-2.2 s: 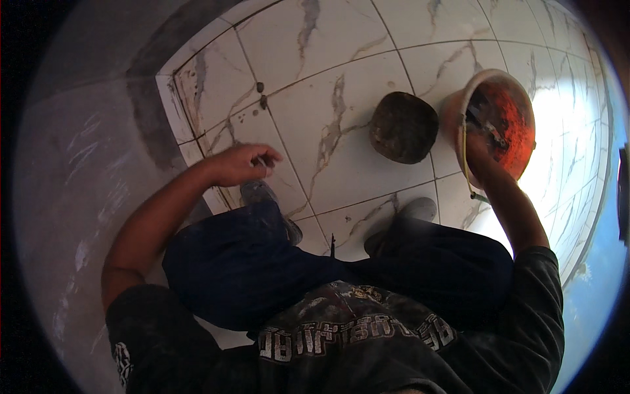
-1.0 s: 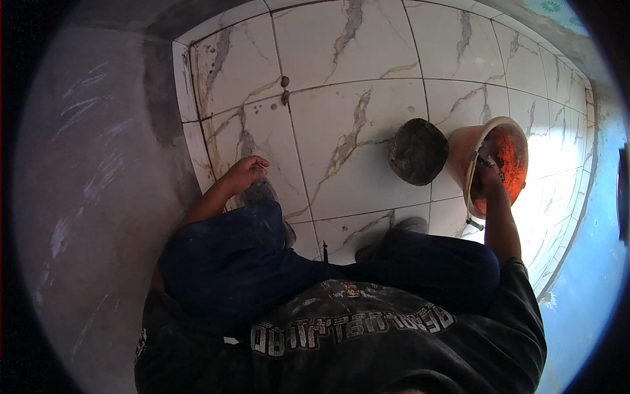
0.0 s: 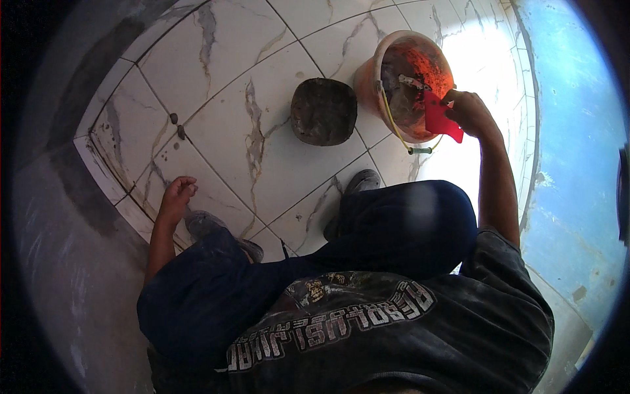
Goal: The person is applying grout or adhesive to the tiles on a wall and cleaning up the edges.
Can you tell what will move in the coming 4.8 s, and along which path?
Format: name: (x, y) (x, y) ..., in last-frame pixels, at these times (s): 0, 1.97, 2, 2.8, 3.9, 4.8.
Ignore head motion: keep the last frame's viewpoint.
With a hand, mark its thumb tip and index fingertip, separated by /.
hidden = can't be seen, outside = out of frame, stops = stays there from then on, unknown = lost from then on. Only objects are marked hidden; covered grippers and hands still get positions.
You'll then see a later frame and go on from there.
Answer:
red plastic grout spreader: (441, 117) (325, 136) (309, 145) (341, 164) (450, 55) (198, 121)
left hand: (193, 187)/(195, 181) (220, 191)/(221, 177) (223, 193)/(225, 178) (305, 180)/(299, 174) (149, 167)/(153, 160) (208, 218)/(194, 204)
right hand: (447, 112)/(446, 104) (353, 127)/(342, 111) (332, 137)/(322, 123) (364, 154)/(349, 145) (446, 65)/(440, 49) (203, 126)/(197, 117)

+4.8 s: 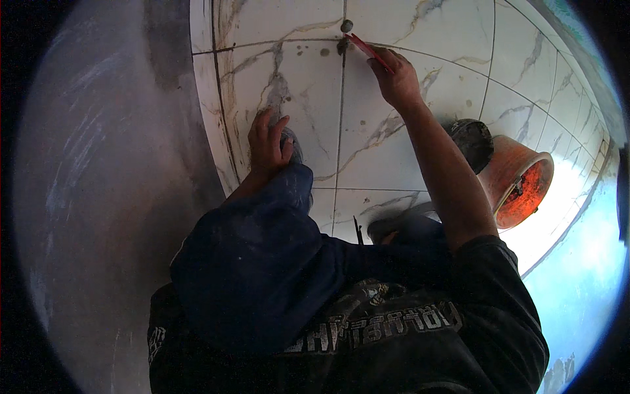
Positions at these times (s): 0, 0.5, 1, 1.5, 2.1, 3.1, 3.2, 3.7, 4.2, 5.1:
red plastic grout spreader: (369, 52) (368, 50) (370, 56) (365, 64) (353, 52) (363, 78) (365, 68) (355, 56) (361, 96) (352, 95)
right hand: (371, 61)/(370, 48) (374, 61)/(367, 47) (374, 67)/(368, 52) (371, 79)/(366, 64) (366, 58)/(357, 46) (374, 88)/(366, 74) (377, 79)/(368, 65) (369, 63)/(360, 50) (376, 102)/(363, 90) (370, 102)/(356, 89)

